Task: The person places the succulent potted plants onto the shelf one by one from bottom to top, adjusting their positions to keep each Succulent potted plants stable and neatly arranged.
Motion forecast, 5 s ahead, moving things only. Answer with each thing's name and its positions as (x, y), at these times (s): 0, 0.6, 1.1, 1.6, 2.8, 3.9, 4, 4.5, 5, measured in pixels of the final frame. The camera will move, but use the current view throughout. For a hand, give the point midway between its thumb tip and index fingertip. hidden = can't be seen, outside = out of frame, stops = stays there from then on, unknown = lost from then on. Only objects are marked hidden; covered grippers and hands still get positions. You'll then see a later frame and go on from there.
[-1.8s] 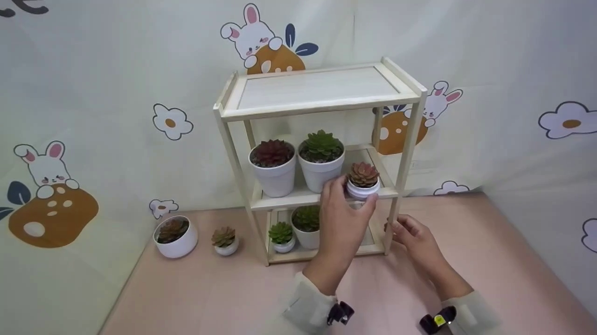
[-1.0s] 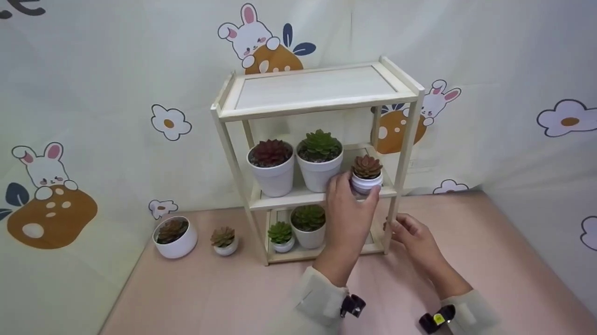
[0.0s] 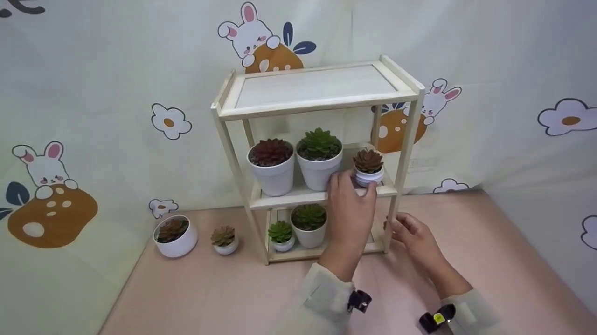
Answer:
left hand: (362, 181) (362, 185) (340, 197) (313, 210) (229, 221) (219, 240) (222, 240) stops

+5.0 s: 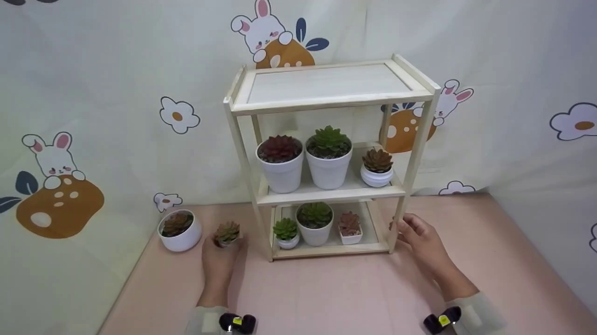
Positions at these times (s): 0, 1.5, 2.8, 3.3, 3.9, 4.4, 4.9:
yellow-green succulent in small ribbed white pot: (228, 234) (224, 216) (230, 202) (233, 195) (244, 167) (261, 131) (273, 95)
left hand: (229, 238) (226, 220) (225, 208) (230, 202) (241, 173) (258, 139) (269, 104)

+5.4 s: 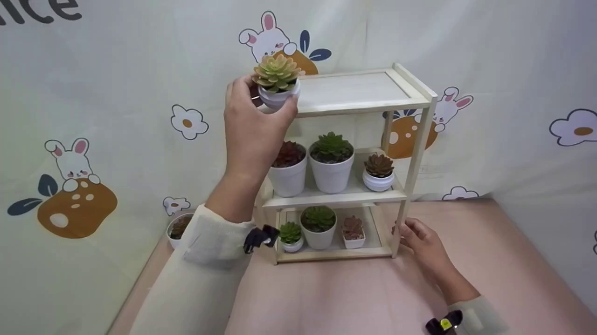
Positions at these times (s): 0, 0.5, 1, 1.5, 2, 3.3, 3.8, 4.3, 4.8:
left hand: (275, 90) (276, 87) (277, 88) (278, 87) (275, 89) (252, 188) (232, 210) (201, 219) (181, 226)

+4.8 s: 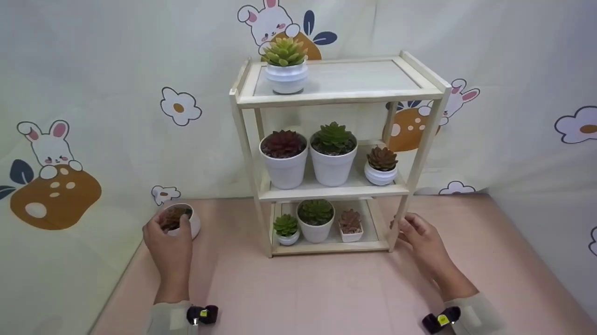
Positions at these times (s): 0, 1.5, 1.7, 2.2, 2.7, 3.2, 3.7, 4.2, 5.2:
orange-green succulent in wide round white pot: (178, 221) (177, 221) (179, 220) (178, 220) (177, 220) (178, 220) (182, 220) (185, 217) (206, 205)
left hand: (172, 217) (172, 227) (172, 226) (172, 226) (172, 226) (173, 225) (177, 223) (179, 217) (198, 207)

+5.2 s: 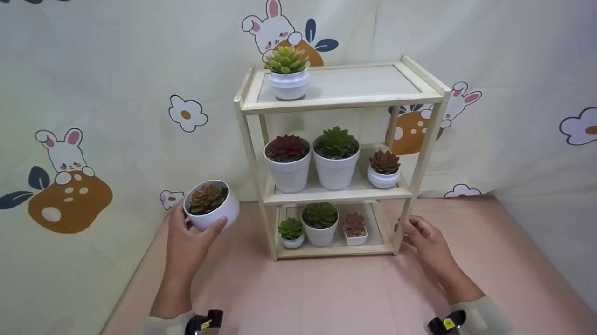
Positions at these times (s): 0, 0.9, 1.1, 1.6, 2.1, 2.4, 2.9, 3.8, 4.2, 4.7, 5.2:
orange-green succulent in wide round white pot: (211, 206) (230, 209) (235, 210) (255, 212) (283, 199) (305, 182) (337, 148) (376, 71) (377, 53) stops
left hand: (204, 211) (221, 213) (227, 214) (247, 216) (275, 202) (297, 185) (328, 150) (363, 77) (365, 62) (368, 56) (366, 56)

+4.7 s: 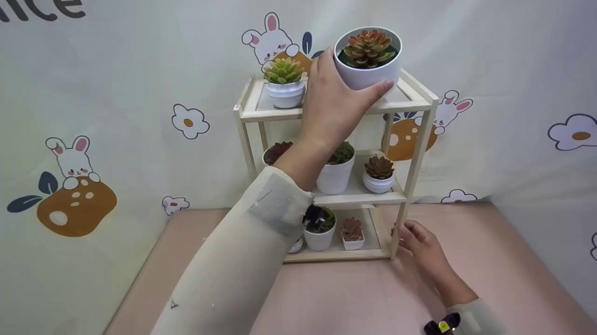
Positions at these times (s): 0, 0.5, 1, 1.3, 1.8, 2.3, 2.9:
left hand: (360, 67) (358, 67) (358, 70) (357, 71) (355, 72) (354, 87) (338, 174)

